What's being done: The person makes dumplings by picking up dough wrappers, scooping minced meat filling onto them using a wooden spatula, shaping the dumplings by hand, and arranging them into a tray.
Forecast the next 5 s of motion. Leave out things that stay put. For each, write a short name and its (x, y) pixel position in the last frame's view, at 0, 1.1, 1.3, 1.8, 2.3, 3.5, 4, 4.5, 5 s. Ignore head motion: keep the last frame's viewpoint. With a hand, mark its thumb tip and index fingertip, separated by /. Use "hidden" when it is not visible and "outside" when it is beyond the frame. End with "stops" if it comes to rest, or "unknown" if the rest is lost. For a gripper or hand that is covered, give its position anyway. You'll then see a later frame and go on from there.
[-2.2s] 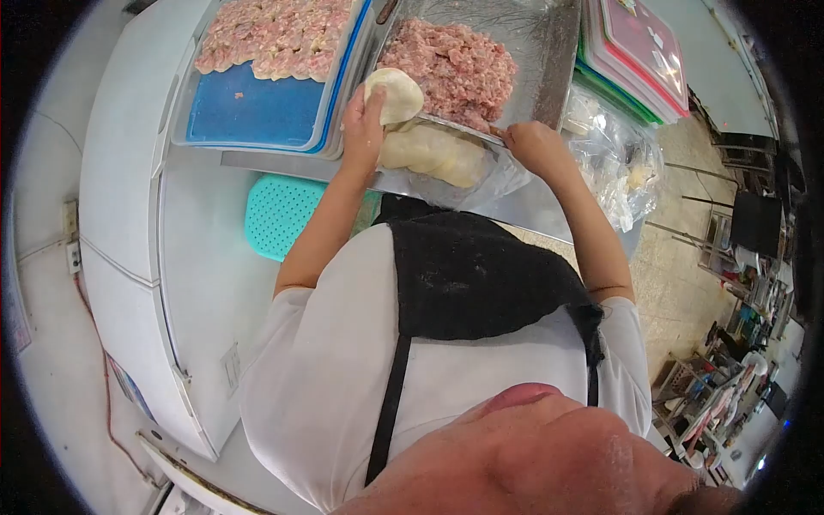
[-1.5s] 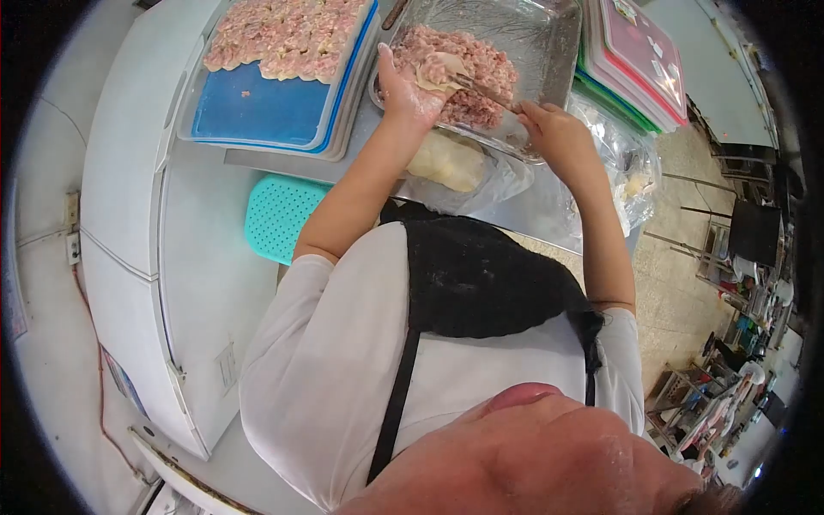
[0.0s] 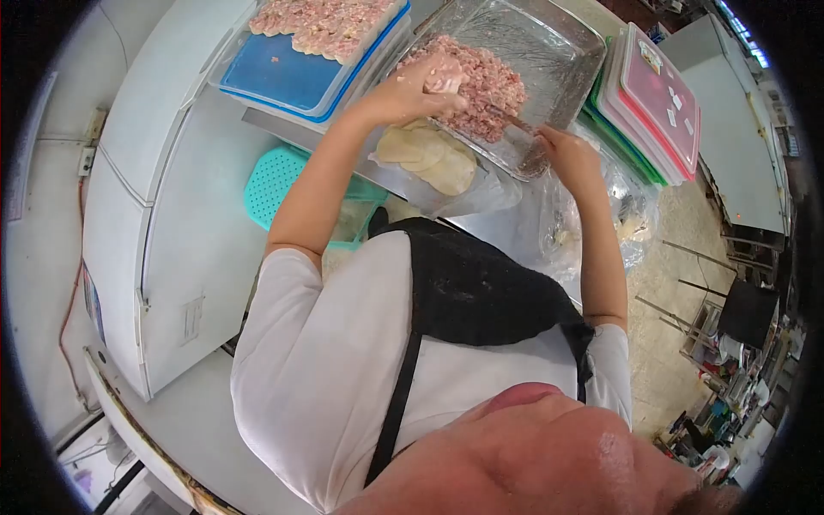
wooden spatula: (515, 121) (399, 82) (466, 129) (491, 129) (499, 153) (495, 124) (461, 93) (458, 96) (456, 120)
dough wrapper / meat dumpling: (442, 77) (297, 47) (301, 37) (305, 35) (296, 43) (290, 38) stops
dough wrapper / meat dumpling: hidden hidden hidden hidden hidden hidden (418, 136) (423, 121) (419, 137)
left hand: (461, 105)/(454, 78) (270, 70)/(279, 40) (273, 51)/(274, 17) (288, 45)/(288, 11) (302, 56)/(296, 54) (404, 156)/(407, 140) (412, 148)/(415, 139) (417, 117)/(424, 105) (423, 128)/(429, 126)
right hand: (541, 135)/(542, 126) (402, 104)/(417, 92) (461, 163)/(465, 158) (496, 152)/(505, 149) (523, 166)/(531, 170) (509, 129)/(514, 136) (470, 97)/(481, 100) (472, 98)/(470, 105) (460, 117)/(470, 125)

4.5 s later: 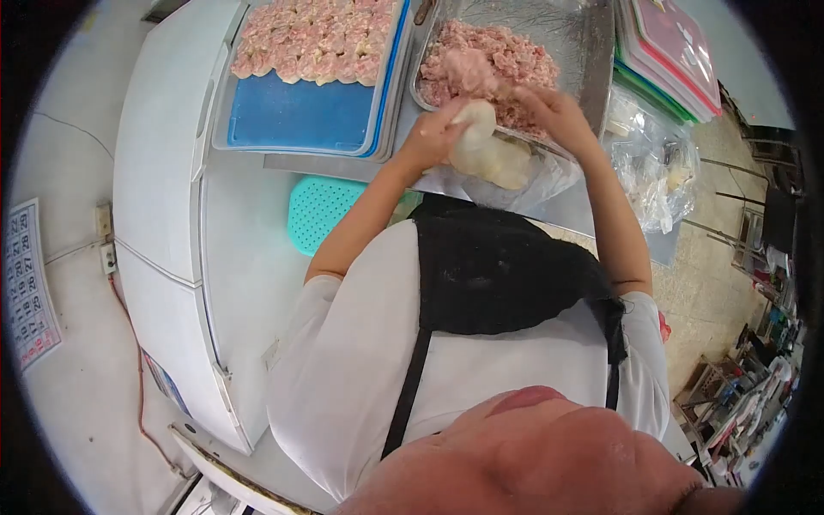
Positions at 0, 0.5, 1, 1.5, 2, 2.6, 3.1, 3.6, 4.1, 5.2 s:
wooden spatula: (505, 91) (506, 116) (531, 58) (541, 76) (580, 63) (593, 87) (578, 107) (572, 92) (563, 92) (477, 96)
dough wrapper / meat dumpling: (474, 125) (471, 141) (487, 59) (477, 55) (504, 49) (504, 63) (516, 89) (481, 71) (481, 79) (405, 86)
left hand: (468, 124)/(468, 107) (478, 134)/(480, 128) (448, 27)/(486, 24) (418, 27)/(470, 19) (531, 41)/(523, 27) (552, 88)/(530, 56) (564, 120)/(559, 80) (526, 99)/(508, 56) (516, 105)/(506, 79) (416, 122)/(417, 80)
right hand: (522, 93)/(518, 98) (510, 113)/(520, 116) (539, 77)/(534, 67) (584, 100)/(571, 79) (610, 92)/(594, 81) (623, 112)/(610, 94) (607, 121)/(595, 103) (599, 107)/(593, 96) (590, 109)/(584, 91) (533, 130)/(525, 102)

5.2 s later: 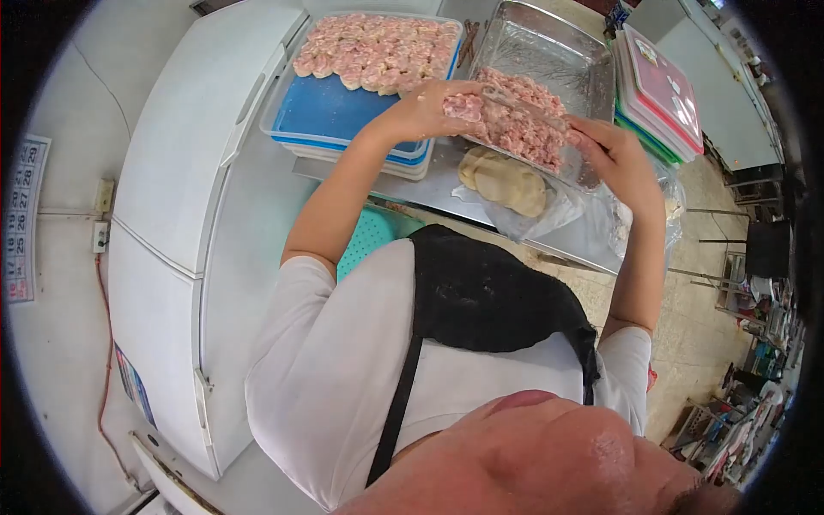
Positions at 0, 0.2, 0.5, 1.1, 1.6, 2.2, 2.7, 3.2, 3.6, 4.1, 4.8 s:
wooden spatula: (534, 112) (480, 120) (459, 89) (507, 127) (542, 168) (574, 144) (573, 128) (542, 156) (527, 128) (537, 118) (572, 116)
dough wrapper / meat dumpling: (462, 107) (449, 103) (422, 84) (333, 80) (345, 78) (331, 77) stops
dough wrapper / meat dumpling: hidden hidden hidden hidden hidden hidden hidden (517, 171) (510, 174) (507, 157) (526, 135)
left hand: (482, 128)/(483, 98) (452, 126)/(453, 101) (423, 112)/(425, 79) (324, 100)/(322, 68) (337, 82)/(328, 46) (340, 81)/(342, 55) (511, 186)/(510, 176) (517, 164)/(515, 157) (512, 171)/(511, 165) (504, 143)/(508, 143) (519, 112)/(524, 105)
right hand: (575, 139)/(567, 121) (515, 137)/(510, 117) (494, 112)/(495, 98) (522, 149)/(523, 140) (550, 196)/(545, 189) (596, 156)/(604, 157) (584, 136)/(589, 139) (550, 154)/(558, 160) (533, 135)/(537, 140) (547, 125)/(543, 120) (581, 130)/(572, 124)

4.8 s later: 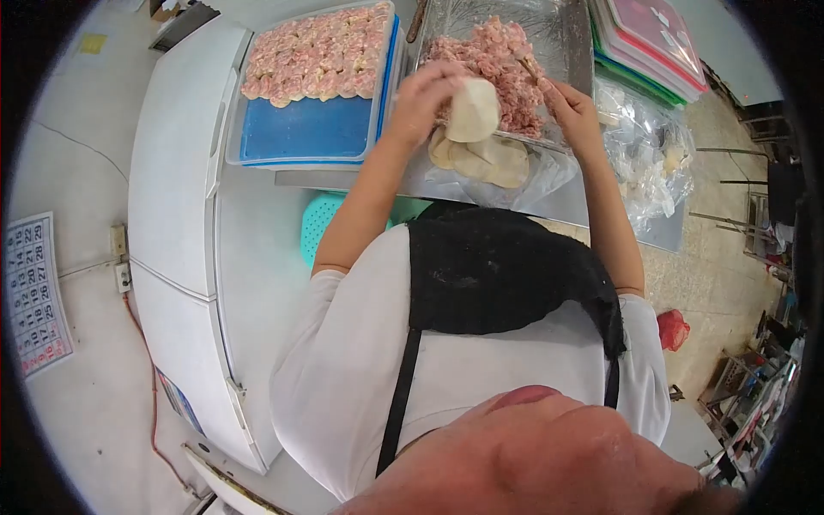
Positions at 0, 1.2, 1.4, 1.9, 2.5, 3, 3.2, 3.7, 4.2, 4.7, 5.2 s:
wooden spatula: (532, 72) (532, 83) (526, 85) (545, 80) (553, 82) (529, 118) (532, 106) (537, 86) (563, 78) (487, 99) (429, 104)
dough wrapper / meat dumpling: (472, 109) (456, 78) (471, 76) (477, 76) (501, 67) (433, 67) (443, 78) (467, 93) (485, 81) (437, 88) (301, 110)
left hand: (458, 87)/(465, 75) (410, 63)/(453, 52) (426, 55)/(467, 48) (435, 44)/(477, 42) (537, 92)/(539, 62) (462, 77)/(451, 67) (469, 88)/(456, 67) (489, 107)/(475, 79) (521, 102)/(504, 69) (461, 118)/(458, 75) (316, 130)/(310, 102)
right hand: (544, 87)/(535, 81) (567, 109)/(558, 93) (559, 107)/(547, 92) (584, 105)/(572, 86) (585, 100)/(568, 86) (541, 123)/(550, 123) (557, 105)/(559, 119) (565, 92)/(555, 79) (594, 95)/(585, 86) (526, 109)/(518, 89) (451, 120)/(450, 103)

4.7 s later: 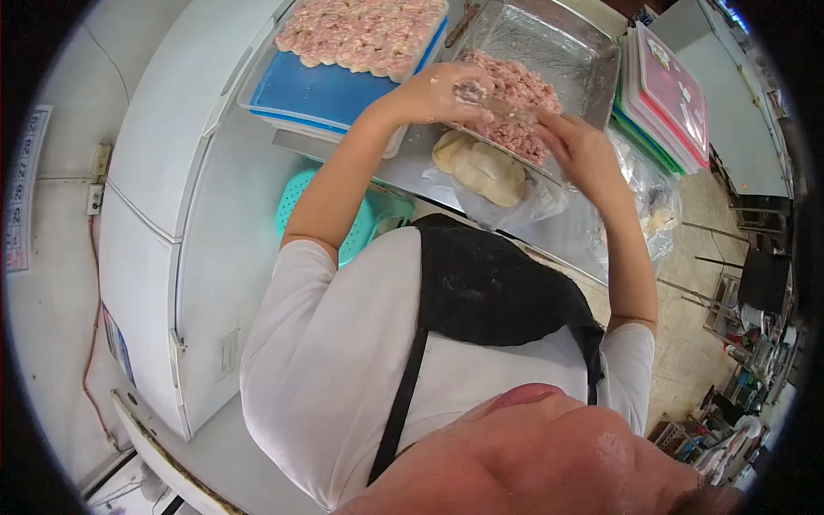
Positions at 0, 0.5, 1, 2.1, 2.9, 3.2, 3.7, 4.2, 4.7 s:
wooden spatula: (515, 112) (457, 102) (530, 152) (557, 134) (546, 121) (517, 138) (483, 124) (503, 101) (526, 133)
dough wrapper / meat dumpling: (470, 90) (335, 71) (283, 47) stops
dough wrapper / meat dumpling: hidden hidden hidden hidden hidden (487, 161) (456, 154) (469, 73) (460, 88)
left hand: (486, 122)/(493, 85) (343, 94)/(345, 67) (287, 64)/(283, 32) (326, 64)/(325, 38) (500, 169)/(498, 160) (494, 164)/(491, 156) (445, 162)/(453, 147) (432, 49)/(460, 58) (427, 65)/(459, 64)
right hand: (548, 131)/(545, 113) (475, 122)/(477, 107) (529, 184)/(529, 175) (589, 141)/(597, 142) (558, 130)/(561, 131) (529, 142)/(530, 146) (490, 130)/(496, 136) (516, 124)/(518, 112) (546, 143)/(544, 148)

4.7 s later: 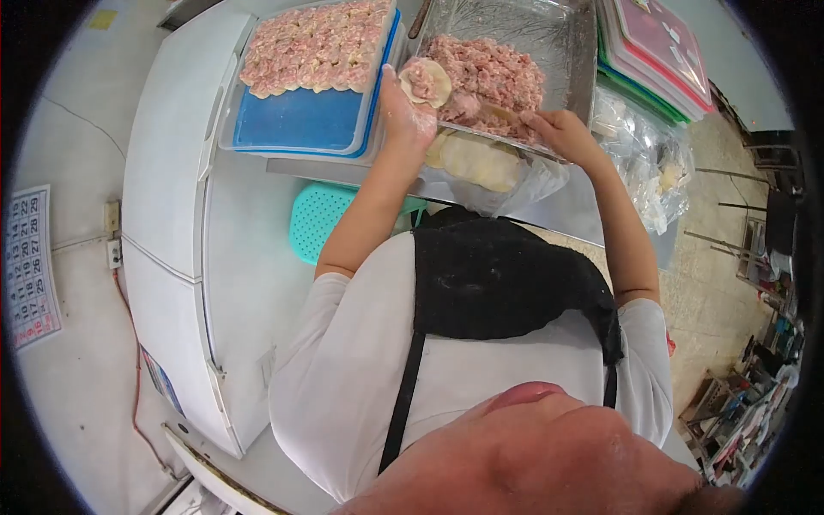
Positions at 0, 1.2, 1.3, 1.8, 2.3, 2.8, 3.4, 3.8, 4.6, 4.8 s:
wooden spatula: (505, 113) (535, 100) (539, 84) (541, 97) (445, 99) (528, 135) (507, 127) (526, 107) (519, 109) (529, 124)
dough wrapper / meat dumpling: (425, 82) (493, 95) (479, 84) (468, 92) (346, 103) (237, 97) (242, 90) stops
left hand: (384, 69)/(418, 57) (511, 115)/(505, 90) (496, 98)/(480, 78) (496, 116)/(489, 76) (365, 133)/(363, 94) (236, 106)/(222, 89) (243, 96)/(236, 83) (250, 90)/(237, 74) (479, 160)/(480, 149) (479, 163)/(479, 154)
right hand: (527, 121)/(528, 125) (564, 110)/(553, 100) (566, 101)/(560, 88) (571, 120)/(558, 104) (477, 115)/(473, 97) (530, 174)/(527, 162) (508, 162)/(508, 153) (536, 147)/(535, 135) (534, 115)/(539, 118) (542, 127)/(548, 129)

